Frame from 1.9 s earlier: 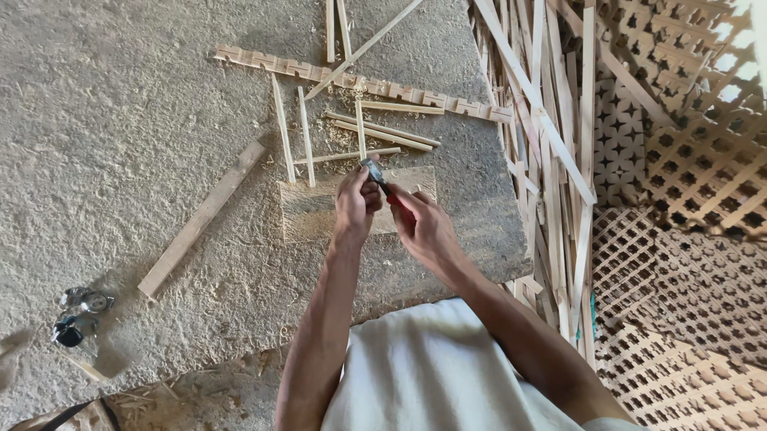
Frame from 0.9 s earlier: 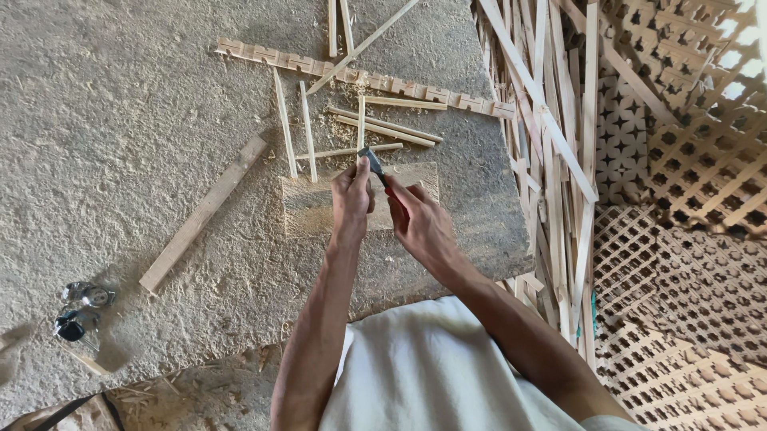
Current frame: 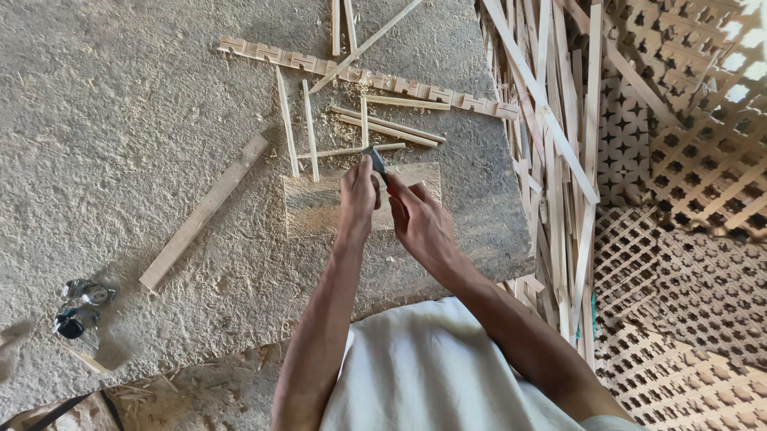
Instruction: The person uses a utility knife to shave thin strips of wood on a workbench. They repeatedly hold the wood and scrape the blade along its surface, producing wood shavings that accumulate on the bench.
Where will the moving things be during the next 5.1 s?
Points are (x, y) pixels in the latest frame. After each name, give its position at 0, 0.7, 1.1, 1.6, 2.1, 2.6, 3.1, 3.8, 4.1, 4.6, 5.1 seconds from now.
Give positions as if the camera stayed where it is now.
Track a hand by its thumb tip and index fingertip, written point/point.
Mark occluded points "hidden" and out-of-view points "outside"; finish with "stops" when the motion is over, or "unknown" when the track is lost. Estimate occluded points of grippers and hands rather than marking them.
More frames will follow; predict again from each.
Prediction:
red-handled chisel: (392, 188) (393, 188) (396, 188) (396, 194) (393, 191) (391, 189) (395, 194) (398, 201) (397, 203) (397, 198) (422, 207)
thin wooden stick: (366, 148) (368, 155) (368, 162) (367, 157) (365, 162) (364, 159) (376, 165) (372, 166) (371, 169) (374, 170) (363, 166)
left hand: (366, 161)/(382, 177) (368, 163)/(381, 184) (374, 163)/(382, 186) (370, 166)/(377, 183) (368, 167)/(374, 193) (367, 165)/(375, 192) (379, 172)/(391, 196) (379, 170)/(387, 191) (379, 171)/(384, 194) (370, 168)/(386, 188) (362, 180)/(383, 181)
right hand: (392, 199)/(388, 172) (397, 205)/(393, 174) (400, 203)/(395, 175) (400, 207)/(391, 180) (397, 207)/(387, 178) (394, 202)/(386, 175) (398, 207)/(392, 179) (398, 213)/(393, 187) (397, 215)/(392, 188) (398, 211)/(398, 184) (431, 233)/(427, 203)

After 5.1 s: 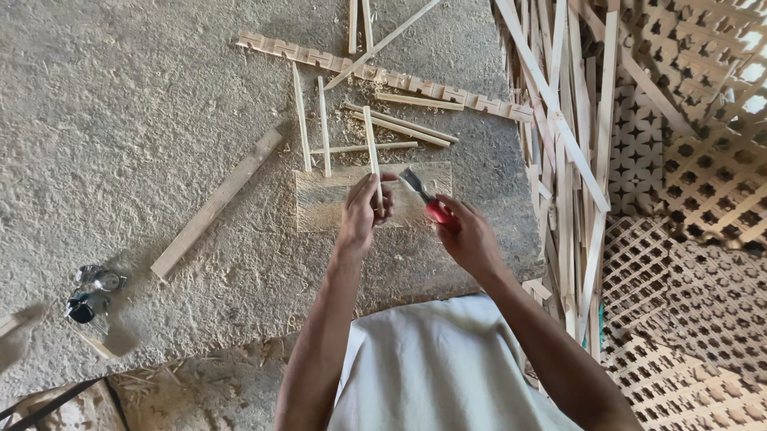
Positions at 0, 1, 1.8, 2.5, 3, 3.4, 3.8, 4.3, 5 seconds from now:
red-handled chisel: (431, 205) (451, 178) (448, 191) (429, 196) (418, 198) (412, 198) (410, 198) (409, 195) (412, 189)
thin wooden stick: (374, 162) (369, 200) (378, 179) (396, 154) stops
left hand: (373, 175)/(393, 177) (344, 199)/(346, 197) (370, 198)/(366, 195) (396, 174)/(394, 176) (397, 177)/(398, 176) (396, 177)/(396, 175) (397, 175)/(396, 172) stops
right hand: (439, 231)/(436, 201) (438, 207)/(433, 191) (465, 214)/(468, 196) (436, 219)/(436, 186) (424, 224)/(423, 189) (414, 221)/(415, 186) (410, 223)/(412, 184) (408, 220)/(410, 182) (409, 211)/(413, 173)

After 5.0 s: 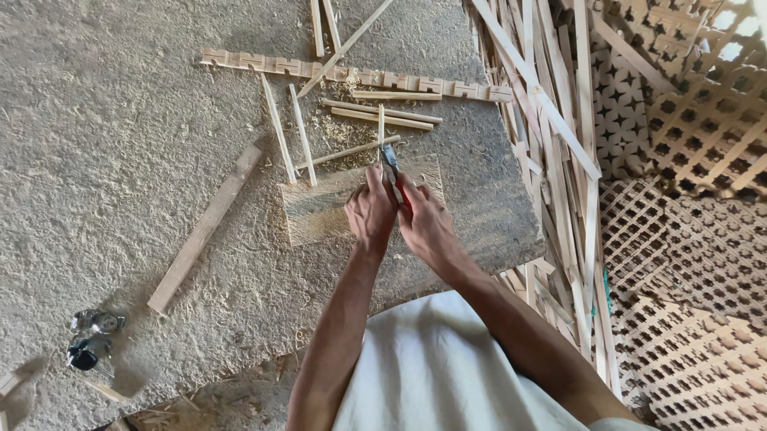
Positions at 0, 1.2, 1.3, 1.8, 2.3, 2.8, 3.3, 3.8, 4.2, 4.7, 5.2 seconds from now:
red-handled chisel: (400, 188) (406, 169) (404, 168) (409, 188) (406, 188) (403, 186) (404, 169) (403, 187) (402, 186) (403, 159) (431, 168)
right hand: (401, 211)/(399, 172) (407, 189)/(406, 155) (407, 187)/(405, 155) (416, 212)/(413, 177) (408, 205)/(404, 177) (405, 201)/(399, 173) (404, 186)/(401, 158) (406, 204)/(402, 176) (404, 204)/(400, 175) (402, 176)/(402, 148) (435, 184)/(440, 157)

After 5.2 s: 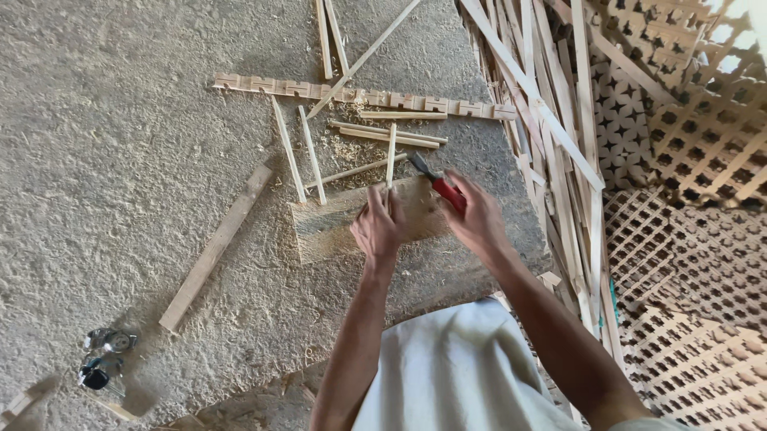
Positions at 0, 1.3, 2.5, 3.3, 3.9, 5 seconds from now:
red-handled chisel: (439, 184) (472, 197) (467, 200) (474, 199) (429, 213) (420, 208)
thin wooden stick: (391, 168) (371, 217) (373, 195) (369, 187) (383, 185) (393, 187)
left hand: (391, 192)/(385, 189) (353, 244)/(354, 238) (389, 240)/(380, 229) (380, 217)/(378, 206) (390, 200)/(395, 198) (408, 189)/(414, 211)
right hand: (443, 201)/(448, 174) (483, 220)/(486, 197) (485, 221)/(494, 193) (477, 226)/(482, 218) (435, 236)/(431, 208) (425, 217)/(411, 197)

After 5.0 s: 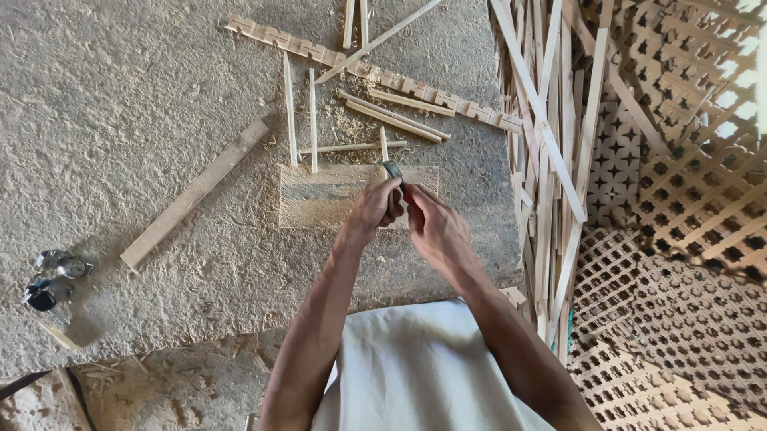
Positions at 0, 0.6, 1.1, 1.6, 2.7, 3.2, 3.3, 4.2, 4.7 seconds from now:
red-handled chisel: (409, 198) (411, 198) (409, 197) (408, 196) (413, 196) (413, 196) (411, 195) (408, 187) (403, 172)
left hand: (401, 176)/(403, 199) (404, 175)/(401, 198) (400, 172)/(398, 196) (399, 175)/(398, 201) (396, 177)/(406, 199) (396, 172)/(403, 202) (397, 173)/(401, 203) (389, 168)/(395, 202) (387, 165)/(398, 201)
right hand: (412, 207)/(403, 184) (417, 207)/(407, 190) (415, 205)/(403, 186) (414, 204)/(403, 183) (418, 208)/(410, 187) (418, 203)/(409, 186) (417, 203)/(408, 188) (415, 196)/(402, 176) (408, 183)/(397, 159)

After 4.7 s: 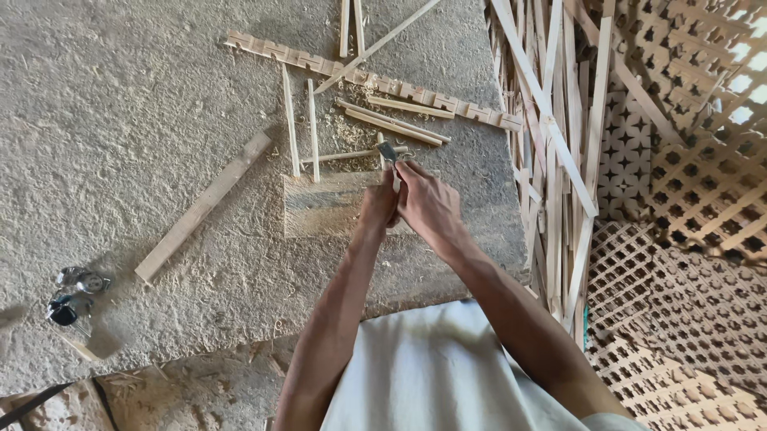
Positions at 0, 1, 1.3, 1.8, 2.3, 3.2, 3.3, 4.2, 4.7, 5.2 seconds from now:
red-handled chisel: (404, 177) (410, 198) (406, 189) (405, 177) (412, 204) (407, 204) (405, 203) (404, 202) (403, 198) (405, 194)
thin wooden stick: (385, 175) (384, 175) (384, 175) (384, 175) (386, 171) (383, 150) stops
left hand: (389, 171)/(401, 206) (393, 174)/(395, 201) (394, 172)/(394, 205) (385, 176)/(395, 201) (386, 184)/(401, 199) (381, 175)/(393, 175) (380, 174)/(398, 173) (386, 171)/(392, 192) (388, 168)/(385, 201) (376, 164)/(392, 195)
right hand: (409, 189)/(397, 165) (414, 206)/(404, 185) (411, 198)/(401, 175) (407, 186)/(399, 165) (417, 220)/(412, 195) (408, 223)/(408, 188) (406, 220)/(408, 189) (404, 216)/(402, 187) (404, 212)/(402, 182) (406, 209)/(405, 180)

